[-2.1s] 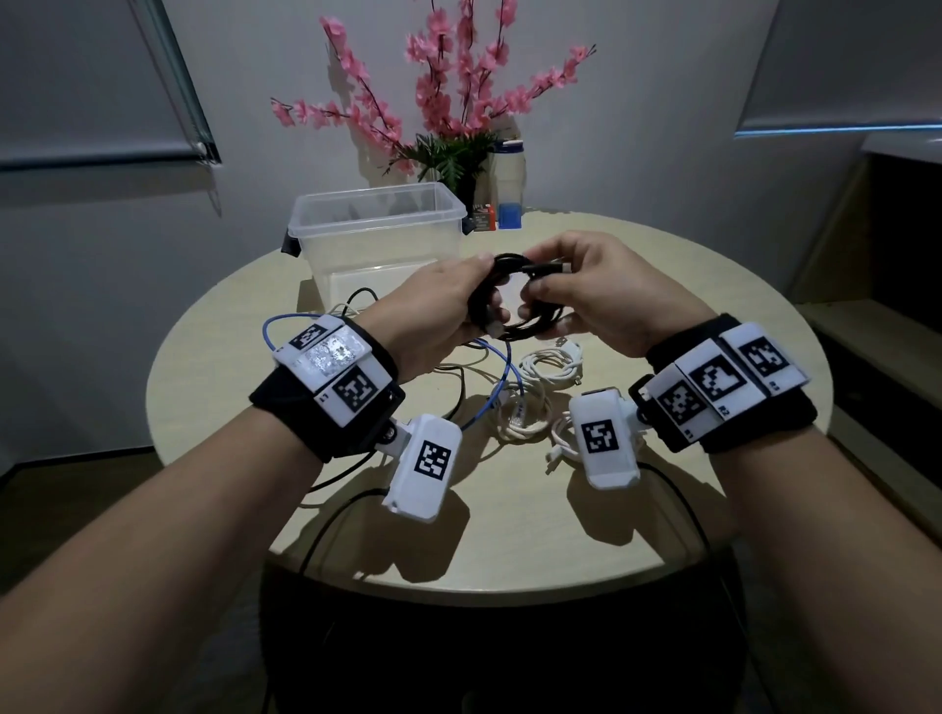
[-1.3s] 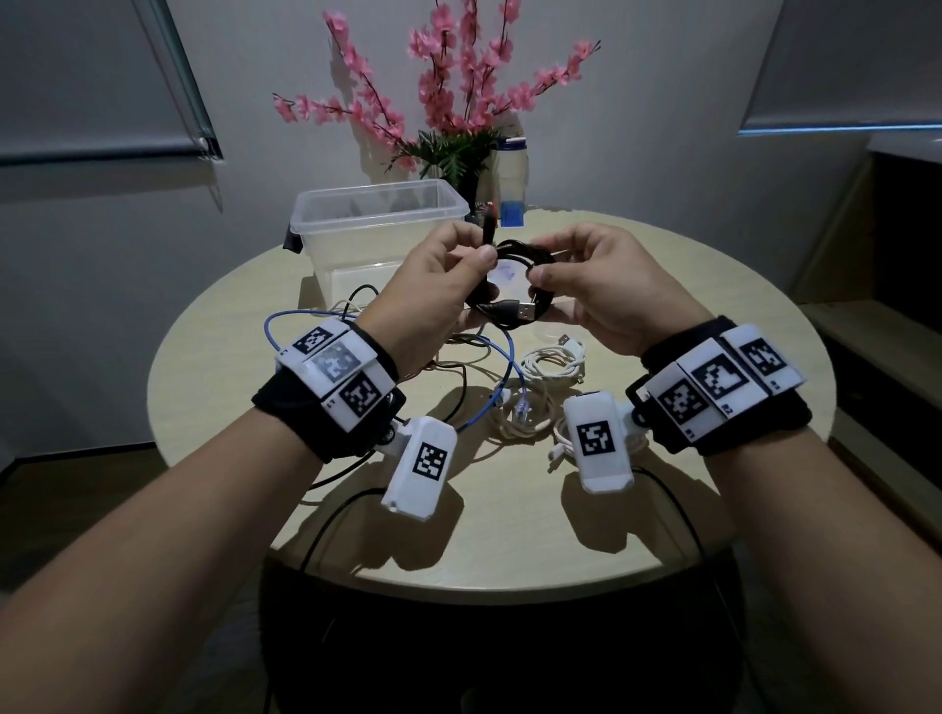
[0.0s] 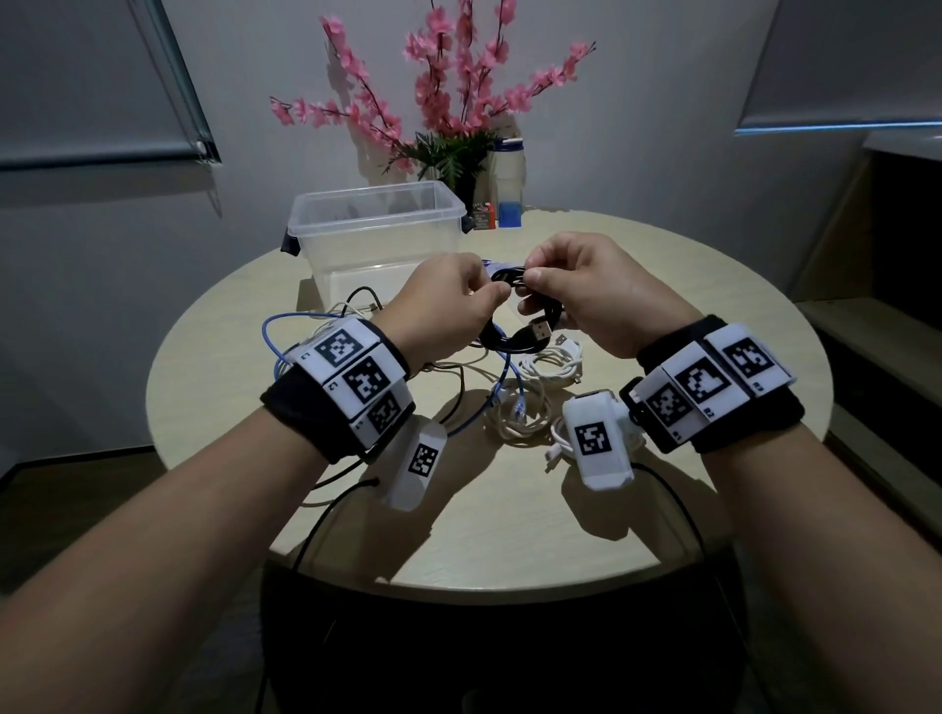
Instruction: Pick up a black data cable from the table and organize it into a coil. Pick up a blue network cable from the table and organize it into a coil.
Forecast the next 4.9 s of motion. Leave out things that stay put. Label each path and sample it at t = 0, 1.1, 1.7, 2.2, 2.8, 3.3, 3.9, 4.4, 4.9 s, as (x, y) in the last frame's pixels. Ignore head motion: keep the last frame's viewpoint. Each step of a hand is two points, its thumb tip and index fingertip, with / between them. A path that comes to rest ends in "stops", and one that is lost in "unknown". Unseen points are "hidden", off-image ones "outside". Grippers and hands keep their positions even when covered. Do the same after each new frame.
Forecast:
black USB data cable: (520, 312) (519, 307) (511, 298) (512, 303) (515, 296) (515, 289) (556, 328) (617, 366) (600, 390)
blue network cable: (493, 386) (493, 386) (493, 386) (493, 386) (493, 386) (493, 386) (493, 386) (504, 378) (420, 316)
tangle of black and white cables: (443, 377) (443, 377) (443, 377) (443, 377) (443, 377) (443, 377) (443, 377) (443, 377) (426, 366)
left hand: (510, 278)/(491, 299) (520, 297)/(511, 272) (491, 269)/(506, 250) (500, 256)/(517, 255) (514, 300)/(512, 246) (490, 286)/(503, 244) (518, 313)/(499, 318) (492, 331)/(484, 346) (415, 207)/(442, 215)
right hand: (527, 272)/(525, 275) (526, 280)/(522, 275) (527, 295)/(512, 278) (534, 302)/(509, 287) (534, 287)/(525, 255) (544, 288)/(510, 266) (580, 314)/(570, 295) (649, 355)/(634, 350) (594, 344)/(583, 335)

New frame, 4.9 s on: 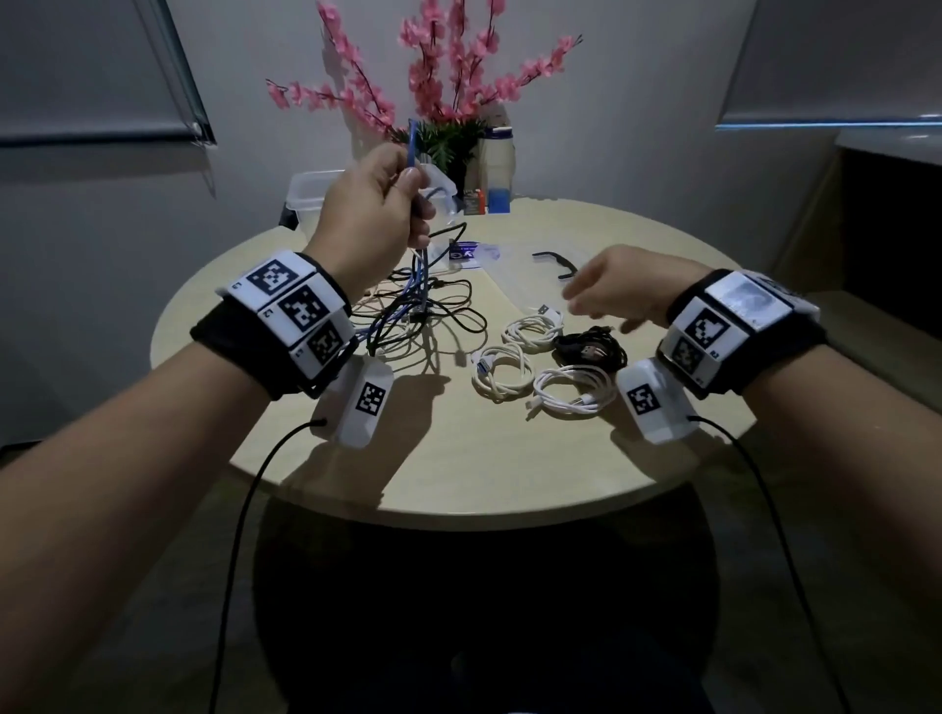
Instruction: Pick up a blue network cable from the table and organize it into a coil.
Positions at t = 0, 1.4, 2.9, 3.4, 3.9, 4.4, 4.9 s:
blue network cable: (417, 243) (502, 258) (421, 204) (438, 189) (471, 128) (488, 140) (469, 169)
tangle of black and white cables: (419, 309) (404, 315) (397, 295) (411, 314) stops
left hand: (411, 173)/(434, 181) (358, 308)/(362, 300) (410, 174)/(415, 182) (425, 171)/(423, 164) (438, 217)/(439, 236) (481, 187)/(490, 182) (455, 162)/(478, 192)
right hand: (573, 307)/(563, 301) (547, 193)/(529, 212) (453, 279)/(440, 260) (475, 213)/(462, 234) (557, 148)/(528, 160) (522, 230)/(531, 203) (508, 236)/(493, 207)

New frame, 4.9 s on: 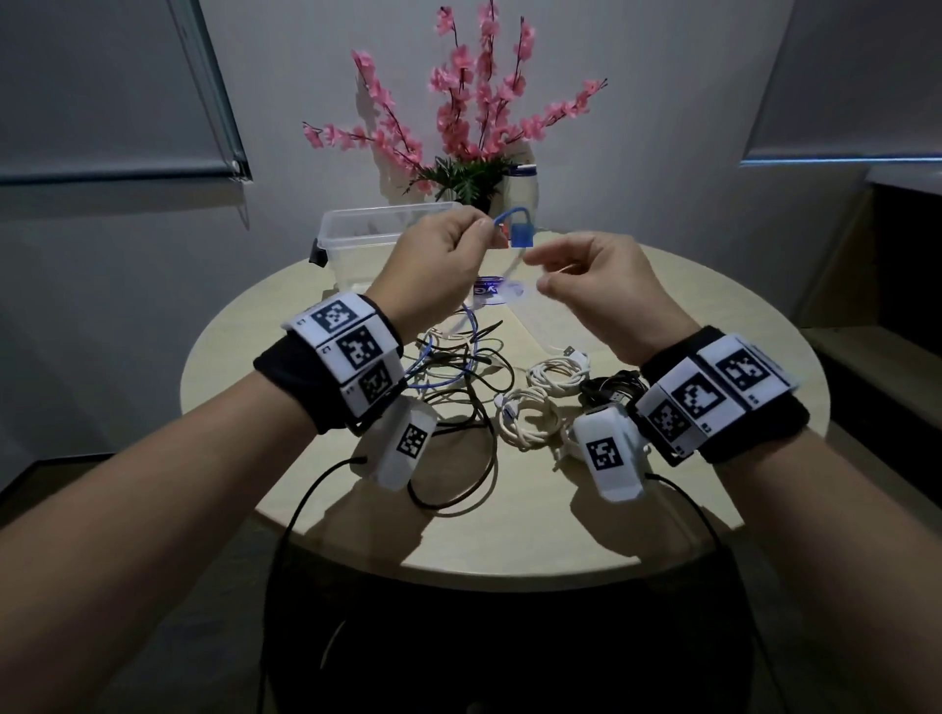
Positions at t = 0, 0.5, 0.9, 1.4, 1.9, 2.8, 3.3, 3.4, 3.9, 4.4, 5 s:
blue network cable: (503, 228) (515, 265) (488, 257) (506, 243) (520, 265) (533, 297) (507, 298) (509, 296) (503, 305) (519, 287) (541, 289)
tangle of black and white cables: (455, 386) (455, 386) (455, 386) (455, 386) (455, 386) (455, 386) (455, 386) (455, 386) (455, 386) (455, 386) (435, 404)
left hand: (487, 215)/(509, 243) (473, 194)/(498, 230) (422, 175)/(449, 198) (433, 230)/(449, 240) (538, 303)/(535, 315) (456, 302)/(463, 300) (466, 282)/(488, 270) (463, 283)/(495, 272) (478, 268)/(497, 255) (479, 268)/(503, 251) (486, 402)/(490, 398)
right hand: (537, 284)/(523, 257) (561, 294)/(514, 254) (527, 320)/(505, 284) (587, 198)/(566, 203) (551, 236)/(525, 267) (570, 241)/(561, 264) (527, 246)/(522, 280) (531, 240)/(520, 272) (513, 272)/(500, 290) (541, 262)/(519, 275) (548, 231)/(546, 260)

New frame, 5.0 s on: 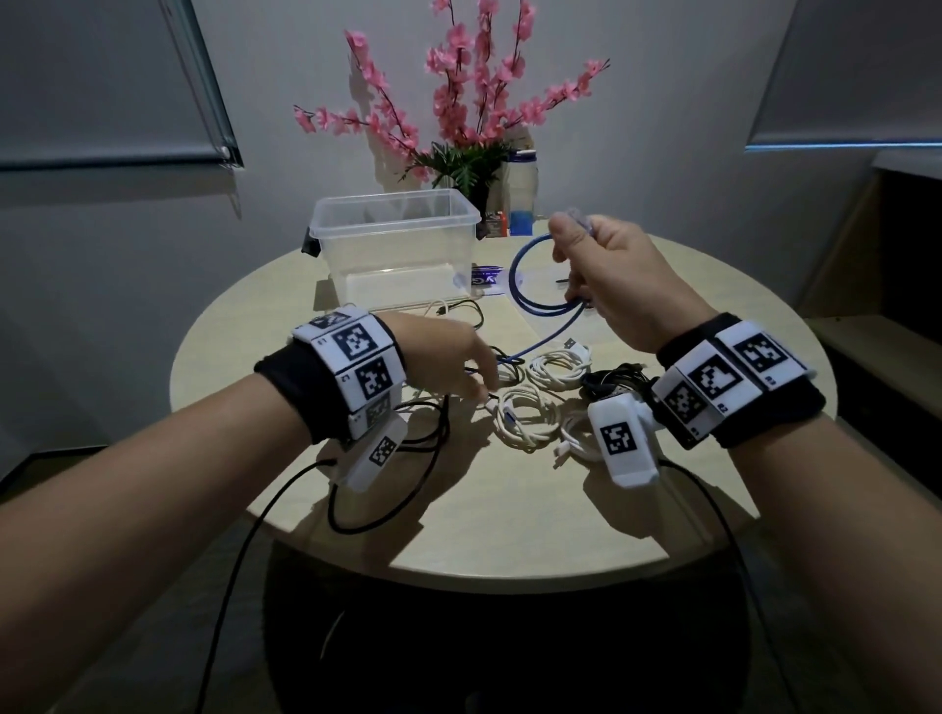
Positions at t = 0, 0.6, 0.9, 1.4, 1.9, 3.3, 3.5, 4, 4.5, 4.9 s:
blue network cable: (542, 280) (569, 278) (580, 263) (557, 260) (591, 228) (543, 280) (549, 281) (557, 246) (579, 198) (579, 209)
tangle of black and white cables: (430, 405) (460, 377) stops
left hand: (484, 397)/(488, 393) (520, 341)/(518, 309) (504, 354)/(505, 353) (520, 186)/(524, 170) (568, 281)/(585, 269) (495, 200)/(499, 168) (497, 221)/(508, 213) (526, 203)/(531, 174) (554, 338)/(572, 304) (572, 324)/(575, 335)
right hand: (550, 219)/(547, 250) (566, 208)/(573, 240) (583, 183)/(588, 217) (574, 237)/(569, 246) (633, 181)/(597, 204) (551, 245)/(557, 263) (555, 233)/(560, 246) (574, 211)/(574, 219) (622, 161)/(617, 171) (623, 169)/(612, 178)

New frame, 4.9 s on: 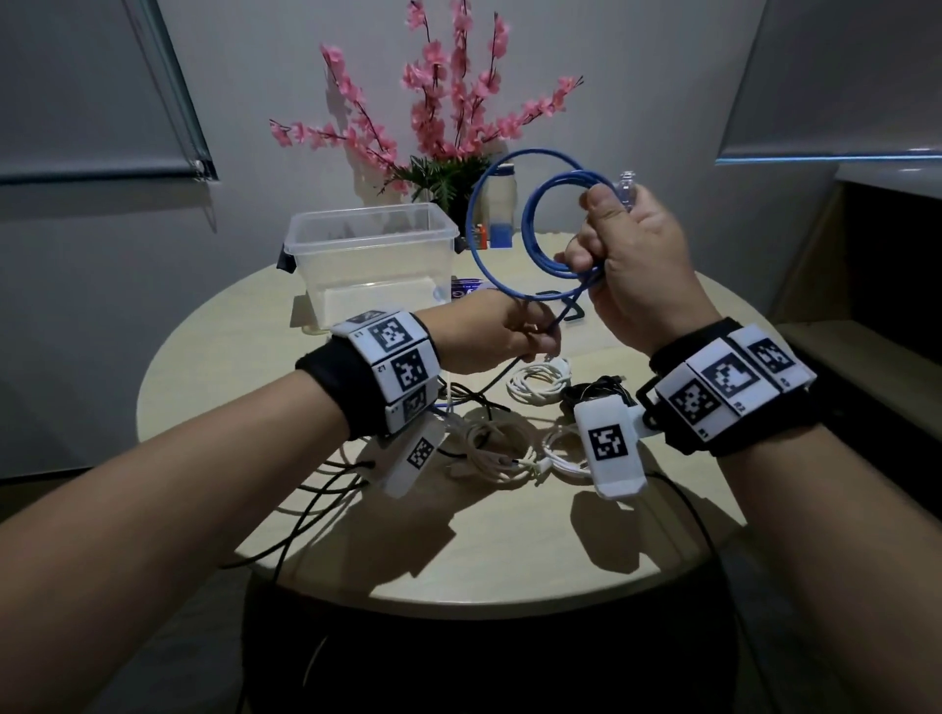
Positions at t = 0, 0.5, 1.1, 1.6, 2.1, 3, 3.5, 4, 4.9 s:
blue network cable: (553, 225) (591, 207) (583, 283) (595, 283) (569, 271) (593, 224) (577, 242) (568, 245) (494, 325)
tangle of black and white cables: (449, 412) (449, 412) (449, 412) (449, 412) (449, 412) (449, 412) (449, 412) (383, 427) (400, 435)
left hand: (549, 340)/(553, 350) (509, 355)/(511, 375) (476, 276)/(479, 281) (450, 251)/(446, 268) (551, 255)/(552, 264) (472, 424)/(470, 391) (492, 259)/(453, 280) (485, 117)/(477, 118) (347, 11)/(366, 39)
right hand: (595, 187)/(584, 195) (621, 181)/(625, 187) (572, 242)/(586, 254) (585, 244)/(613, 255) (577, 231)/(577, 248) (632, 186)/(616, 202) (602, 213)/(599, 229) (576, 225)/(570, 236) (483, 321)/(487, 328)

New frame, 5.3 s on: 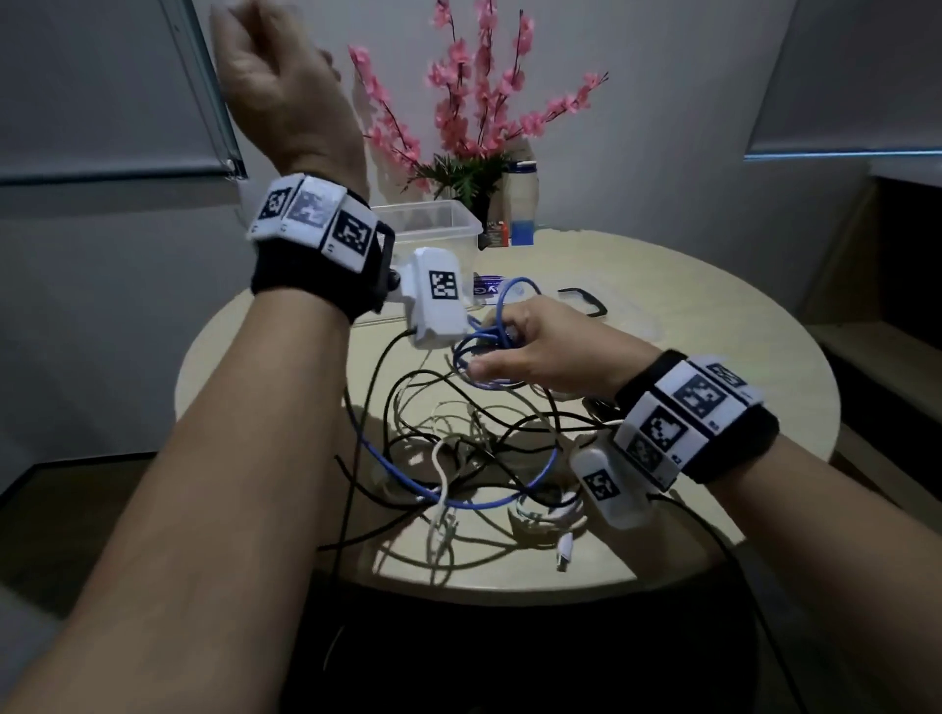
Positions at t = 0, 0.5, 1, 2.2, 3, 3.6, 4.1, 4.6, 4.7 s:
blue network cable: (497, 342) (533, 296) (593, 258) (545, 236) (487, 313) (548, 250) (584, 199) (598, 218) (596, 238)
tangle of black and white cables: (456, 456) (460, 454) (473, 450) (458, 356) (444, 349) (478, 366) stops
left hand: (263, 4)/(295, 36) (370, 223)/(367, 222) (483, 423)/(488, 414) (477, 234)/(460, 246) (436, 237)/(430, 240) (498, 316)/(510, 261) (550, 255)/(538, 202) (559, 318)/(559, 329) (541, 275)/(542, 289)
right hand: (465, 366)/(467, 359) (497, 317)/(507, 322) (553, 260)/(555, 268) (525, 228)/(528, 256) (467, 395)/(467, 380) (550, 213)/(557, 234) (613, 141)/(641, 185) (627, 149)/(654, 188) (615, 174)/(642, 208)

